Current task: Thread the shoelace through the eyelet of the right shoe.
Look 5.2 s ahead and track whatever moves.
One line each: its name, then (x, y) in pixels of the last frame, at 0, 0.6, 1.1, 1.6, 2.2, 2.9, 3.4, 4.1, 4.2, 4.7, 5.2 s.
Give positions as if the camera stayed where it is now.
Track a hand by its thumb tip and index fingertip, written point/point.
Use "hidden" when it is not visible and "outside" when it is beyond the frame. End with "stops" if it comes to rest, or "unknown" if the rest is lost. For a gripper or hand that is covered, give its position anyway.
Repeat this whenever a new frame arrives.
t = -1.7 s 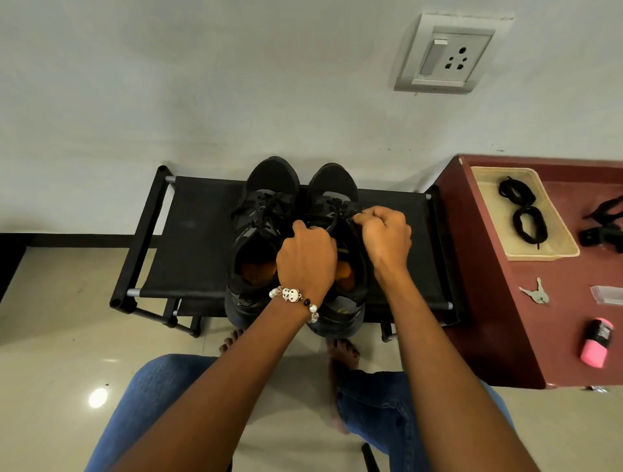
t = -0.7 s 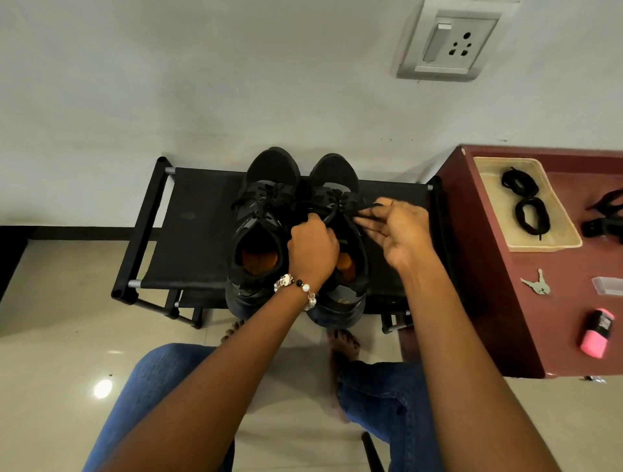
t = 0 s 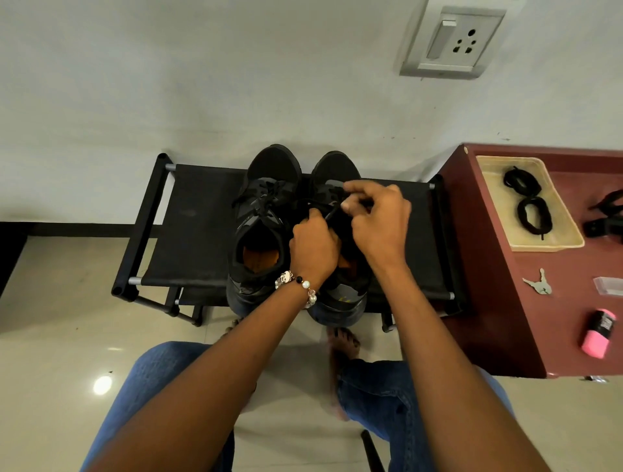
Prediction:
black shoelace: (343, 202) (338, 207) (367, 203) (384, 217) (345, 206) (374, 200) (341, 208) (378, 206) (373, 207) (343, 206) (368, 206)
left hand: (327, 224)/(321, 219) (328, 223)/(323, 220) (326, 224)/(323, 225) (332, 228)/(316, 216) (336, 235)/(315, 208) (340, 236)/(324, 234) (335, 227)/(325, 227) (326, 228)/(321, 214) (326, 228)/(323, 214) (326, 225)/(325, 217) (341, 233)/(330, 233)
right hand: (352, 204)/(345, 184) (338, 215)/(339, 203) (373, 186)/(375, 189) (395, 164)/(400, 161) (352, 203)/(355, 209) (408, 183)/(402, 182) (342, 218)/(344, 215) (403, 196)/(399, 190) (398, 184)/(408, 171) (350, 207)/(348, 210) (387, 201)/(406, 205)

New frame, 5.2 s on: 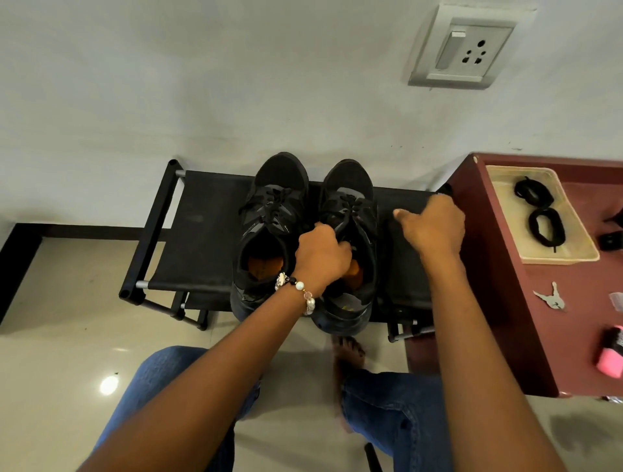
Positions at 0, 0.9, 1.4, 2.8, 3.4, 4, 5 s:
black shoelace: (375, 214) (369, 216) (368, 215) (360, 208) (370, 214) (341, 200) (358, 203)
left hand: (346, 241)/(335, 241) (343, 215)/(347, 201) (348, 223)/(346, 221) (349, 195)/(347, 202) (347, 216)/(354, 207) (323, 179)/(326, 189) (349, 186)/(342, 195)
right hand: (394, 209)/(413, 214) (373, 235)/(385, 252) (369, 233)/(380, 246) (371, 232)/(376, 245) (376, 237)/(379, 250) (372, 235)/(377, 245) (376, 233)/(376, 243)

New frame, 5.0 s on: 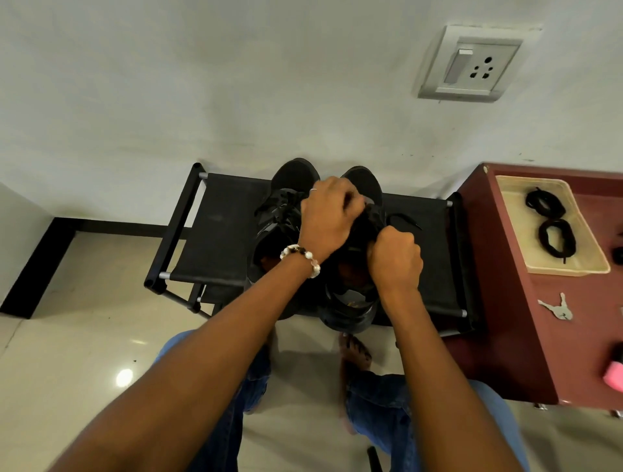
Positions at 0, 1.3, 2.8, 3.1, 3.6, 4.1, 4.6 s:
black shoelace: (366, 207) (335, 188) (370, 213) (369, 212) (345, 205) (355, 218) (350, 212)
left hand: (358, 191)/(352, 199) (312, 149)/(317, 155) (358, 217)/(355, 213) (365, 207)/(357, 206) (330, 184)/(325, 199) (354, 233)/(352, 224) (347, 229)/(333, 231)
right hand: (383, 237)/(383, 246) (376, 237)/(383, 251) (382, 240)/(384, 251) (379, 236)/(381, 249) (375, 237)/(382, 250) (366, 232)/(358, 216) (365, 218)/(358, 201)

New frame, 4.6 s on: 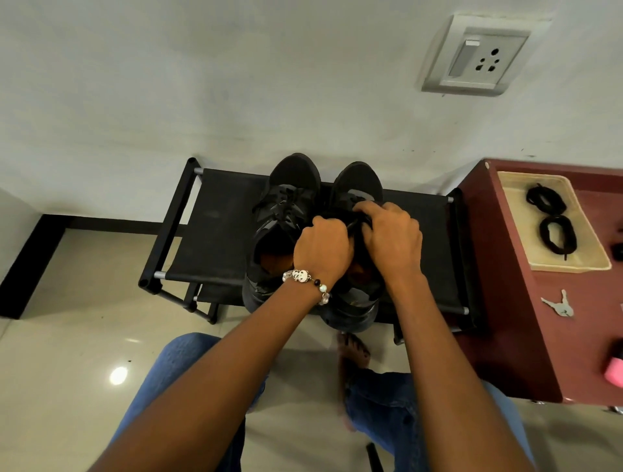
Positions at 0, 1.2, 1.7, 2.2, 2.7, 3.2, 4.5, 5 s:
black shoelace: (351, 208) (398, 185) (350, 205) (357, 210) (349, 207) (375, 217) (381, 193) (365, 208)
left hand: (348, 226)/(334, 229) (339, 224)/(321, 195) (337, 222)/(331, 227) stops
right hand: (367, 215)/(359, 197) (446, 190)/(442, 187) (360, 215)/(354, 205) (364, 208)/(362, 213) (359, 214)/(354, 205) (408, 204)/(401, 205) (372, 206)/(397, 168) (376, 205)/(374, 211)

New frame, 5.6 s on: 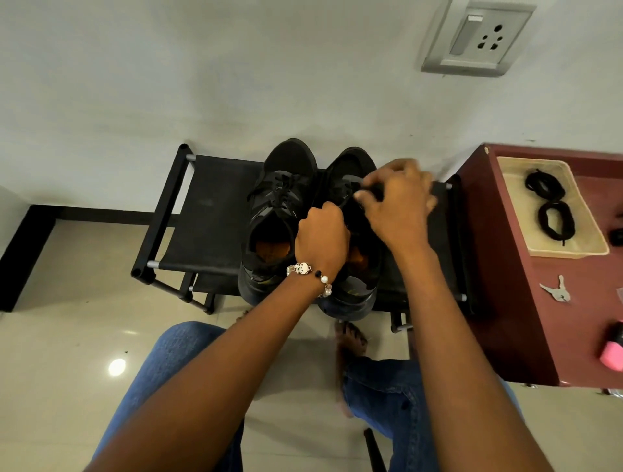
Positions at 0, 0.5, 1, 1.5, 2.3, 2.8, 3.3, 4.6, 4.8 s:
black sneaker: (352, 235) (353, 233) (352, 233) (354, 233) (351, 234) (353, 232) (354, 235) (360, 238) (366, 238)
black shoelace: (358, 192) (370, 199) (351, 199) (371, 198) (347, 199) (389, 204) stops
left hand: (333, 211)/(327, 216) (332, 211)/(329, 217) (334, 210)/(327, 215) (333, 210)/(328, 217) (330, 208)/(328, 218) (342, 211)/(332, 216) (358, 199)/(357, 194) (362, 197)/(362, 193) (360, 194)/(360, 191)
right hand: (361, 192)/(366, 180) (394, 188)/(388, 190) (354, 207)/(355, 194) (379, 197)/(383, 196) (360, 196)/(362, 197) (415, 209)/(428, 206) (369, 226)/(387, 221) (385, 208)/(385, 223) (386, 209)/(384, 223)

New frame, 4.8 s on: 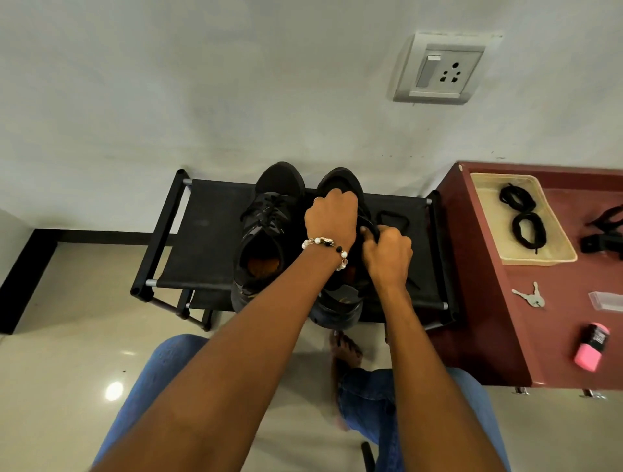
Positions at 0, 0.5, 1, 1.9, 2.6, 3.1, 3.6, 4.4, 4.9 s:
black sneaker: (350, 252) (338, 248) stops
black shoelace: (368, 218) (345, 209) (356, 213) (350, 211) (303, 176) (353, 210) (302, 177) (330, 201) (318, 201)
left hand: (343, 212)/(343, 209) (320, 199)/(320, 209) (343, 210)/(338, 205) (348, 216)/(346, 207) (282, 148)/(285, 150) (345, 211)/(339, 203) (279, 142)/(279, 150) (327, 187)/(333, 191) (298, 194)/(297, 192)

